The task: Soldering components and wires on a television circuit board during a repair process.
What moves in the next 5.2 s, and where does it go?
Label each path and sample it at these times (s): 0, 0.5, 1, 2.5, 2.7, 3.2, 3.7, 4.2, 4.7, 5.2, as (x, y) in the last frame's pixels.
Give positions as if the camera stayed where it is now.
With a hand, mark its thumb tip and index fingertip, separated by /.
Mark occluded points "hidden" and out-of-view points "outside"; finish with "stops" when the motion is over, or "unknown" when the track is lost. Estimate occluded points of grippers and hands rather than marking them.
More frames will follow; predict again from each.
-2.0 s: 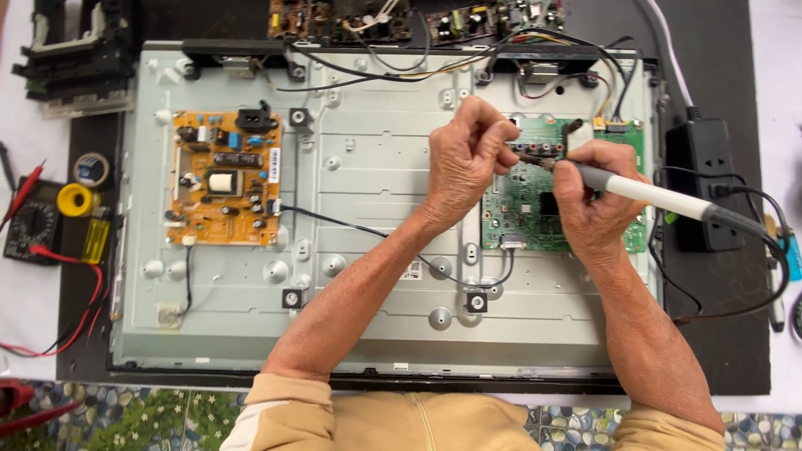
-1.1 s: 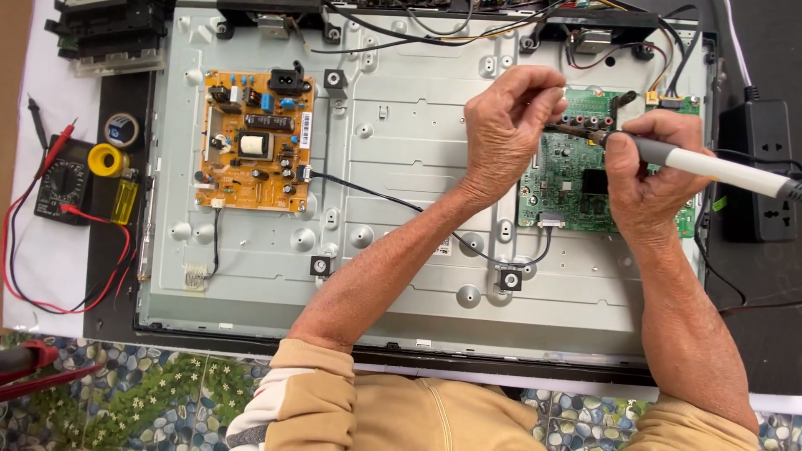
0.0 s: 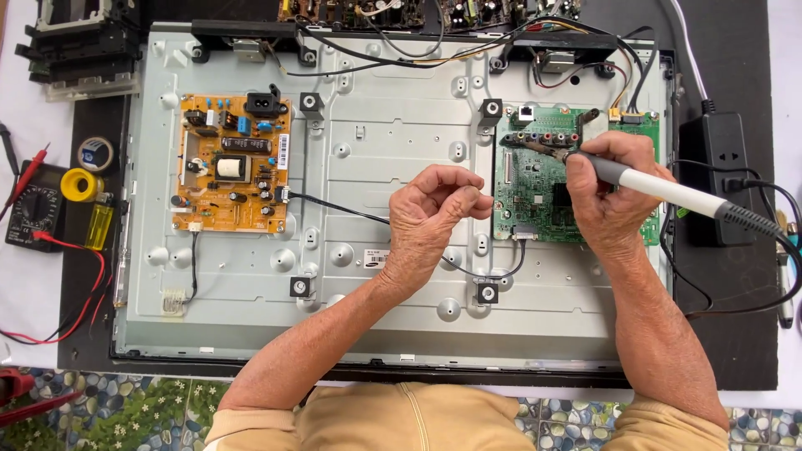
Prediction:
white and grey soldering iron: (637, 180) (646, 187) (639, 193) (644, 195) (641, 192) (645, 189) (646, 190) (642, 195) (644, 179) (637, 175)
left hand: (471, 188)/(475, 184) (478, 188)/(482, 187) (479, 186)/(476, 181) (493, 187)/(485, 188) stops
right hand: (574, 151)/(588, 146) (582, 159)/(594, 151) (571, 161)/(588, 156) (571, 168)/(585, 164) (569, 168)/(580, 166) (577, 163)/(589, 160) (573, 167)/(584, 164) (568, 173)/(577, 171) (578, 148)/(589, 143) (575, 146)/(586, 142)

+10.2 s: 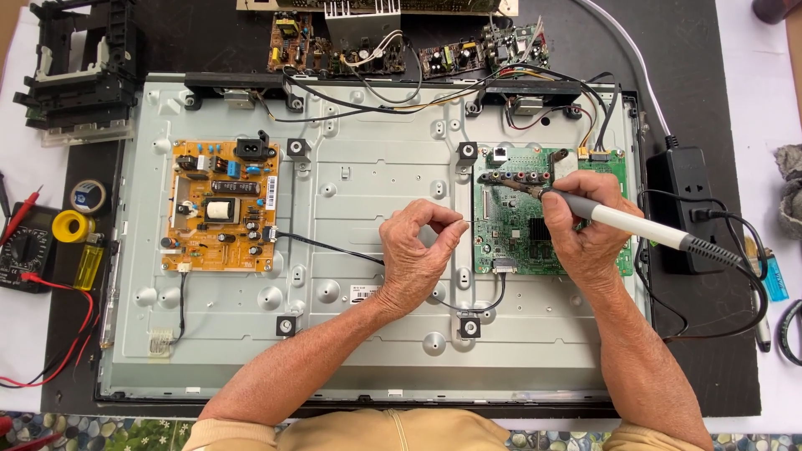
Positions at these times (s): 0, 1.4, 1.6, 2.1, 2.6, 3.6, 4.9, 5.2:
white and grey soldering iron: (606, 215) (607, 225) (606, 263) (595, 277) (590, 280) (573, 279) (556, 295) (559, 292)
thin solder wire: (472, 222) (489, 239) (507, 238) (511, 247) (511, 258) (499, 252) (482, 245) (482, 240)
left hand: (467, 219)/(460, 221) (490, 233)/(479, 228) (502, 236)/(494, 233) (504, 249)/(494, 248) (498, 265)/(502, 258) (490, 256)/(492, 249) (471, 237)/(476, 242) (463, 228)/(466, 232)
right hand: (545, 187)/(560, 184) (528, 235)/(531, 223) (523, 235)/(530, 223) (526, 237)/(528, 233) (514, 251)/(520, 250) (503, 255)/(505, 249) (488, 257)/(493, 252) (492, 247)/(494, 251)

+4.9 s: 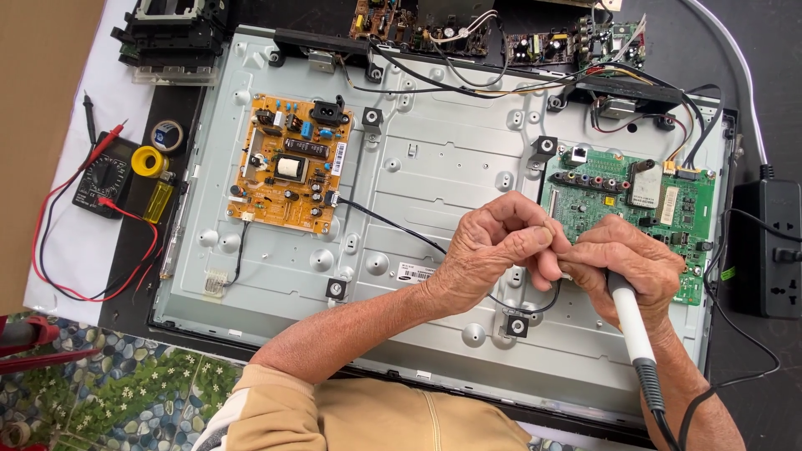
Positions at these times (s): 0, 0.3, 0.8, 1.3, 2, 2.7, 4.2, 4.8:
white and grey soldering iron: (625, 308) (629, 306) (727, 295) (699, 310) (681, 315) (663, 323) (626, 327) (603, 342)
thin solder wire: (555, 243) (554, 238) (540, 212) (546, 224) (545, 231) (551, 229) (548, 222) (550, 219)
left hand: (549, 232)/(552, 239) (540, 222)/(541, 227) (525, 208)/(529, 211) (532, 221)/(531, 220) (539, 227)/(536, 229) (545, 229)/(541, 235) (541, 224)/(538, 225) (542, 221)/(540, 224)
right hand: (556, 257)/(561, 252) (561, 248)/(563, 252) (715, 246)/(681, 229) (626, 257)/(631, 245) (614, 271)/(633, 255) (598, 277)/(618, 260) (571, 281)/(587, 260) (565, 285)/(573, 276)

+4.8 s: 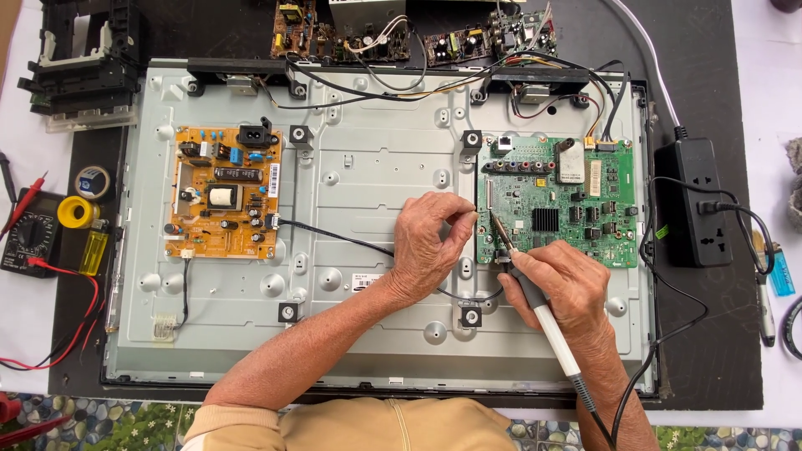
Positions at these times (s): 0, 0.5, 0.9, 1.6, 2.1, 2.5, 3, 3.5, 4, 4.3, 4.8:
thin solder wire: (482, 209) (481, 209) (480, 208) (472, 211) (468, 215) (467, 213) (476, 223) (469, 226) (468, 228) (478, 236) (487, 238)
left hand: (476, 212)/(474, 215) (475, 211)/(473, 213) (472, 207)/(470, 209) (469, 213)/(468, 213) (463, 213)/(464, 213) (461, 214)/(461, 215) (469, 224)/(469, 223) (457, 233)/(456, 238) (456, 231)/(454, 236) (461, 231)/(467, 233) (476, 234)/(476, 239)
right hand: (506, 270)/(512, 260) (506, 268)/(510, 259) (506, 268)/(510, 259) (499, 275)/(514, 258) (497, 276)/(510, 257) (496, 277)/(511, 258) (495, 279)/(509, 260) (503, 281)/(536, 272) (501, 278)/(534, 266) (501, 282)/(530, 267) (501, 273)/(520, 265)

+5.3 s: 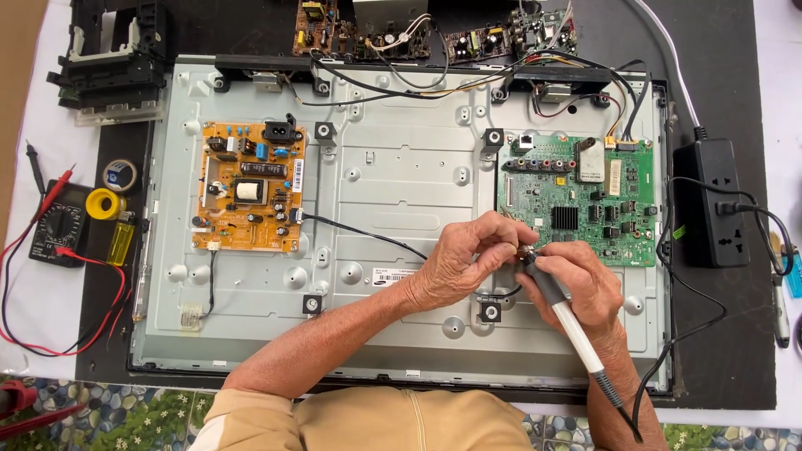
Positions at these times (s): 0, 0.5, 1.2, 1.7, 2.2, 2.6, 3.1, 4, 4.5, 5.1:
white and grey soldering iron: (564, 313) (559, 308) (597, 306) (720, 210) (646, 180) (647, 196) (643, 205) (650, 204) (649, 207) (655, 209)
thin solder wire: (519, 247) (520, 243) (496, 208) (500, 189) (501, 166) (505, 180) (511, 180) (524, 185) stops
left hand: (518, 241)/(517, 247) (516, 238)/(515, 244) (481, 216)/(479, 218) (480, 179)/(482, 186) (490, 167)/(489, 168) (492, 174)/(493, 180) (505, 182)/(502, 184) (515, 182)/(507, 184) stops
right hand: (520, 276)/(537, 261) (519, 275)/(537, 254) (558, 265)/(581, 252) (655, 179)/(653, 167) (595, 166)/(591, 163) (598, 176)/(593, 172) (603, 181)/(597, 179) (604, 180)/(602, 188) stops

